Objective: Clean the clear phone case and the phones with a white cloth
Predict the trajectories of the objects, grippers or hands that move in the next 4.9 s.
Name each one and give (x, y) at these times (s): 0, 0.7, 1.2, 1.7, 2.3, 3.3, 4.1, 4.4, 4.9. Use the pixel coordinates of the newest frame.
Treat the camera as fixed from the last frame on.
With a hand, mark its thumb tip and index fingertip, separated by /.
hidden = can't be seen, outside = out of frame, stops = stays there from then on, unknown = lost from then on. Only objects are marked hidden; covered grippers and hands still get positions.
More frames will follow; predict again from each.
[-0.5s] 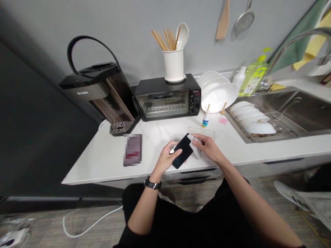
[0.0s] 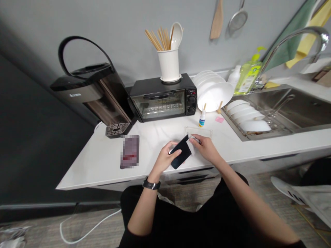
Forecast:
pink smartphone with black screen: (180, 152) (180, 145) (181, 146) (181, 145) (176, 144) (182, 144) stops
white cleaning cloth: (192, 144) (194, 137) (186, 144) (175, 144) (186, 132) (176, 140) (190, 146) (176, 144) (176, 154)
left hand: (182, 150)/(179, 146) (179, 149)/(177, 146) (179, 151)/(177, 150) (179, 150)/(175, 153) (174, 147)/(174, 143) (174, 147)/(174, 142) (174, 142)/(177, 138) (171, 140)/(177, 138) (165, 141)/(178, 138)
right hand: (189, 139)/(187, 140) (193, 137)/(191, 132) (185, 141)/(182, 137) (182, 148)/(175, 137) (185, 148)/(179, 136) (178, 156)/(175, 140) (191, 140)/(189, 146) (175, 151)/(176, 133) (179, 157)/(170, 142)

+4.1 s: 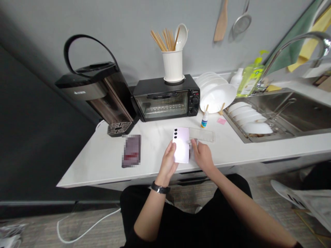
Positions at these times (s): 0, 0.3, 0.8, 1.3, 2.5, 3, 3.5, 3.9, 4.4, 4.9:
pink smartphone with black screen: (181, 145) (182, 144) (183, 144) (184, 149) (184, 148) (184, 147) (185, 150) (165, 156) (171, 154) (180, 146)
white cleaning cloth: (192, 147) (179, 145) (179, 154) (186, 142) (186, 154) (187, 145) (185, 147) (172, 128) (165, 132) (165, 132)
clear phone case: (202, 134) (202, 134) (202, 134) (202, 134) (202, 134) (202, 134) (202, 134) (202, 134) (198, 134) (198, 146)
left hand: (177, 142)/(179, 138) (173, 140)/(179, 138) (167, 141)/(180, 138) (170, 140)/(183, 139) (171, 141)/(182, 139) (171, 141)/(183, 138) (172, 141)/(183, 139) (152, 154)/(161, 147) (168, 150)/(166, 141) (184, 153)/(183, 139)
right hand: (193, 140)/(191, 147) (177, 151)/(178, 133) (181, 157)/(172, 142) (183, 147)/(182, 131) (185, 153)/(180, 137) (187, 147)/(184, 131) (185, 147)/(183, 132) (169, 132)/(169, 121) (200, 143)/(198, 137) (207, 151)/(202, 133)

